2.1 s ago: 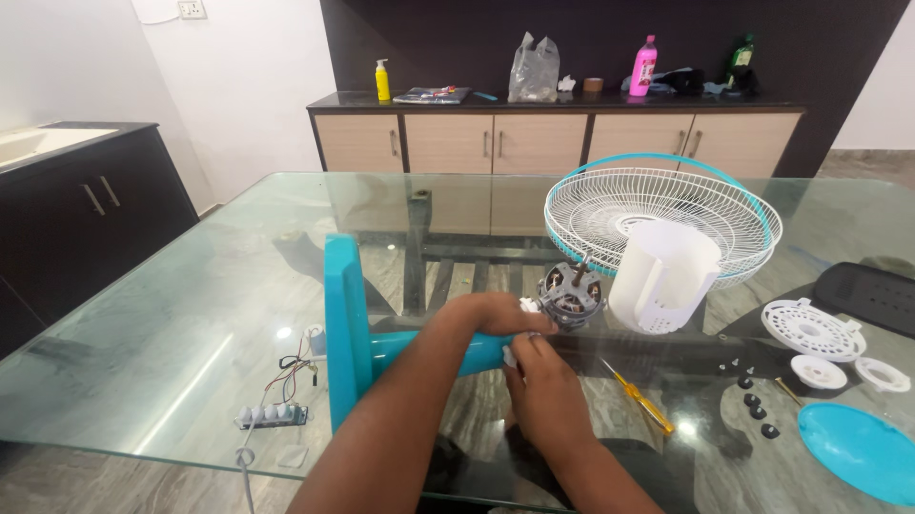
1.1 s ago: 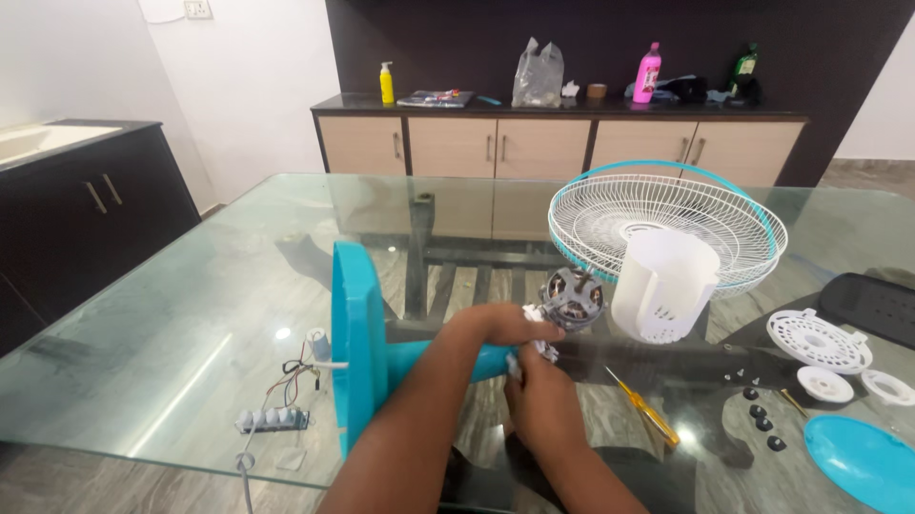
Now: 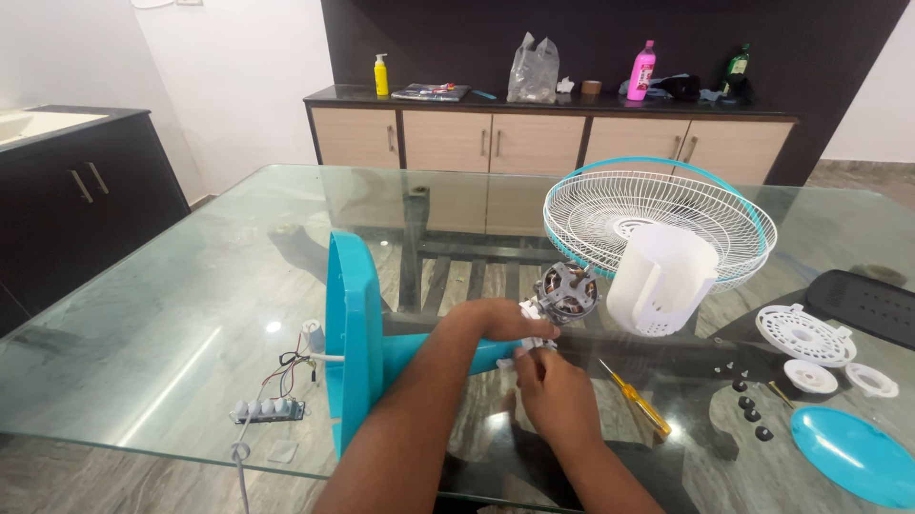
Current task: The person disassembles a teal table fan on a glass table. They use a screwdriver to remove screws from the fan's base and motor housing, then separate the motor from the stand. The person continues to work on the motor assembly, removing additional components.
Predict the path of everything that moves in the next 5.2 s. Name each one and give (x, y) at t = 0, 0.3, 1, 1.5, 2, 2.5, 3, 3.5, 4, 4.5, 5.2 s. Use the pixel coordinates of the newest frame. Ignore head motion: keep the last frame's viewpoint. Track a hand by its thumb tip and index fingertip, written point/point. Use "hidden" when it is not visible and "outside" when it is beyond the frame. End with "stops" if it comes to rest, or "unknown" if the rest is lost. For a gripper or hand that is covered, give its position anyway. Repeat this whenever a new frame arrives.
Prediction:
right hand: (518, 355)/(524, 366) (505, 368)/(508, 360) (507, 372)/(518, 376) (509, 363)/(522, 378) (500, 377)/(499, 361) (506, 358)/(519, 373) (515, 369)/(516, 351) (500, 373)/(519, 359) (510, 361)/(521, 373) (523, 358)/(524, 354) (501, 371)/(515, 363)

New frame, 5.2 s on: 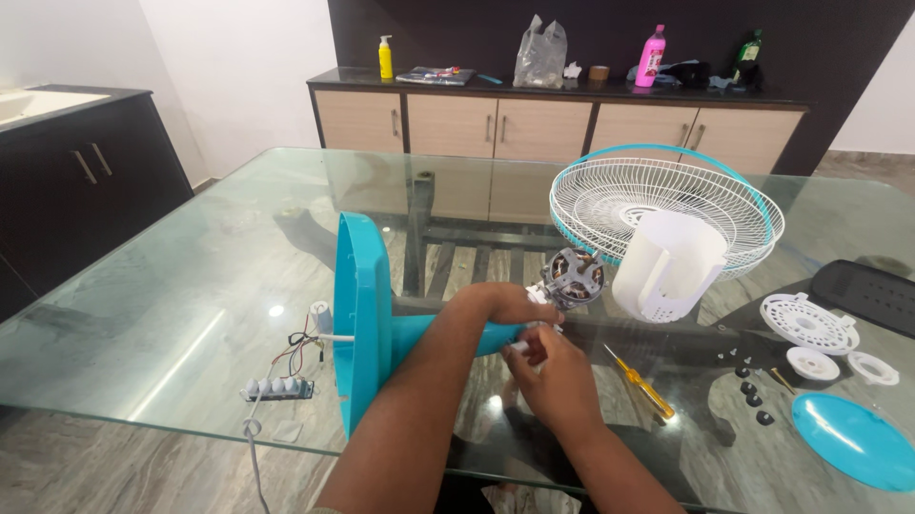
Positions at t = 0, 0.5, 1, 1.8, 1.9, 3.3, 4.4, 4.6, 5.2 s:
small white locking knob: (518, 347) hidden hidden (529, 365) (523, 359) hidden (536, 343) (559, 344) (631, 348)
right hand: (507, 354)/(521, 346) (522, 371)/(521, 353) (518, 380)/(525, 367) (523, 372)/(524, 355) (522, 368)/(525, 354) (513, 371)/(529, 367) (532, 348)/(533, 336) (537, 345)/(538, 333) (632, 351)/(642, 339)

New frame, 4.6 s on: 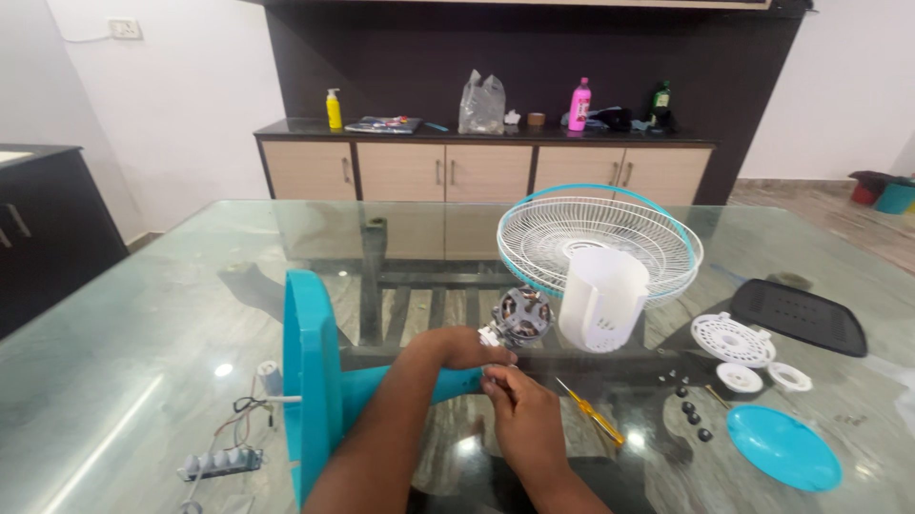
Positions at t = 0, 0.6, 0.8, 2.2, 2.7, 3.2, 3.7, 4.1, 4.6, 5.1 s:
small white locking knob: (508, 381) (575, 378) (660, 368) (716, 396) stops
right hand: (487, 384)/(488, 372) (577, 381)/(585, 369) (660, 374)/(670, 365) (710, 395)/(729, 396) (743, 377)/(756, 392) (753, 374)/(765, 395) (663, 367)/(674, 382) (542, 335)/(549, 301) (527, 334)/(538, 303) (537, 332)/(551, 305)

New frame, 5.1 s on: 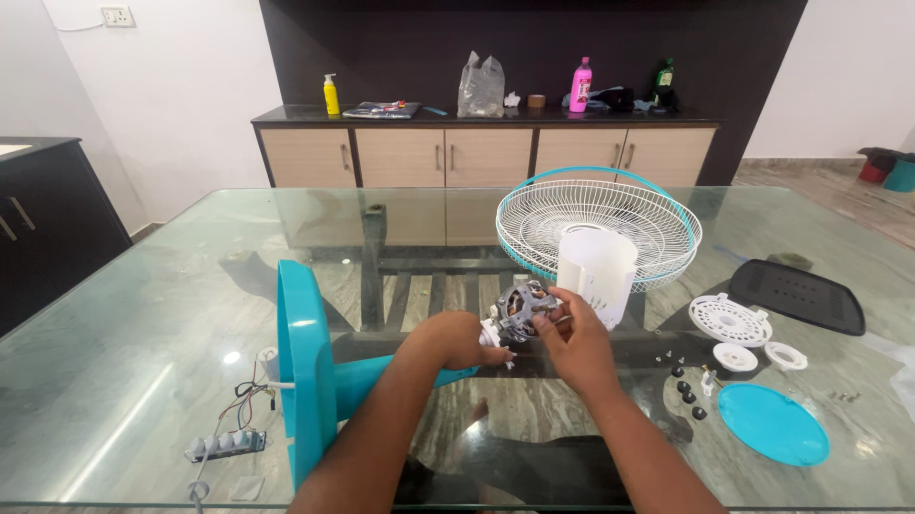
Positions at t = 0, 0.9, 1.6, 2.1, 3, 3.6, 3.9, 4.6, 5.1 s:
teal fan stand: (325, 381) (312, 372) (307, 374) (287, 379) (253, 331) (274, 364) (279, 348) (275, 335) (287, 328)
metal fan motor: (525, 311) (521, 326) (517, 330) (516, 329) (515, 331) (513, 329) (516, 330) (504, 333) (488, 332)
wired push-button switch unit: (226, 444) (226, 444) (226, 444) (209, 453) (204, 411) (200, 376) (215, 357) (223, 340) (261, 335)
left hand: (509, 363)/(467, 356) (491, 379)/(464, 355) (477, 383)/(459, 356) (434, 388)/(423, 365) (403, 392)/(420, 343) (447, 380)/(434, 341) (449, 369)/(432, 333) (465, 366)/(456, 320) (480, 373)/(465, 355)
right hand: (537, 318)/(550, 291) (524, 339)/(549, 312) (529, 344)/(553, 313) (530, 338)/(550, 309) (527, 342)/(547, 311) (525, 342)/(545, 312) (519, 348)/(549, 319) (501, 361)/(535, 317) (501, 366)/(518, 325)

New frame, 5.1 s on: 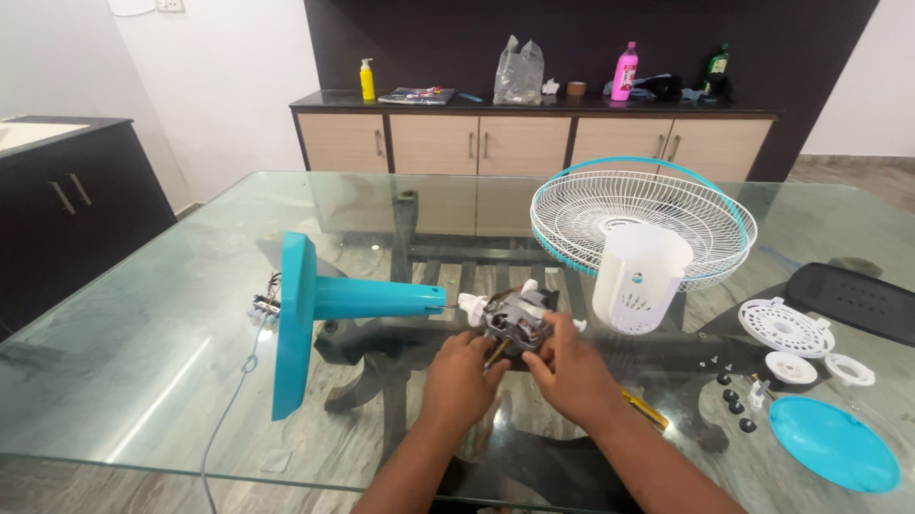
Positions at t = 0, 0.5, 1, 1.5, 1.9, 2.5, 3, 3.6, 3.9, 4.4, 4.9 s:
teal fan stand: (312, 307) (312, 307) (357, 307) (377, 309) stops
metal fan motor: (518, 323) (503, 323) (496, 325) (502, 323) (497, 324) (504, 314) stops
yellow screwdriver: (635, 401) (635, 401) (635, 401) (635, 401) (635, 401) (635, 401) (635, 401) (635, 401) (635, 401) (627, 390) (622, 383)
left hand: (507, 363)/(492, 344) (462, 336)/(463, 336) (442, 333)/(441, 298) (497, 368)/(496, 296) (498, 370)/(499, 306) (519, 351)/(497, 276) (507, 350)/(494, 275) (510, 342)/(494, 279) (506, 339)/(499, 278) (509, 335)/(495, 279) (507, 332)/(489, 280)
right hand: (529, 357)/(548, 317) (539, 344)/(541, 320) (548, 341)/(551, 317) (535, 363)/(546, 314) (529, 361)/(528, 311) (532, 351)/(526, 327) (534, 349)/(531, 326) (533, 337)/(536, 317) (530, 337)/(535, 314) (600, 346)/(605, 330) (622, 391)/(628, 380)

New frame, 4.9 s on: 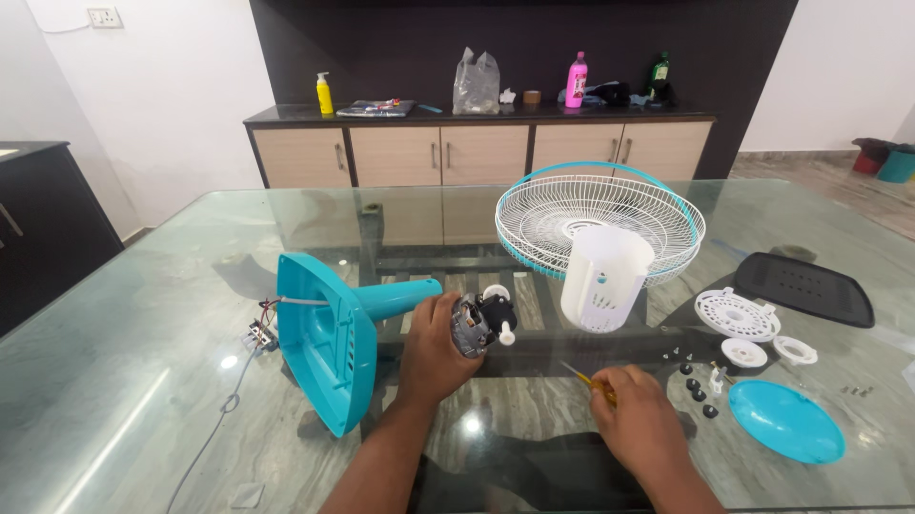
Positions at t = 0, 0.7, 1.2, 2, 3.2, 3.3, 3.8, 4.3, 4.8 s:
yellow screwdriver: (595, 385) (562, 310) (547, 333) stops
left hand: (479, 345)/(458, 294) (479, 348)/(463, 300) (474, 345)/(468, 301) (476, 350)/(466, 301) (474, 353)/(467, 302) (473, 352)/(468, 303) (475, 358)/(471, 299) (474, 357)/(484, 299) (476, 354)/(486, 301)
right hand: (595, 393)/(600, 382) (552, 313)/(561, 299) (534, 327)/(541, 316) (544, 331)/(542, 322) (544, 331)/(541, 321) (549, 329)/(544, 327) (554, 329)/(535, 343) (542, 332)/(539, 331) (540, 335)/(541, 324)

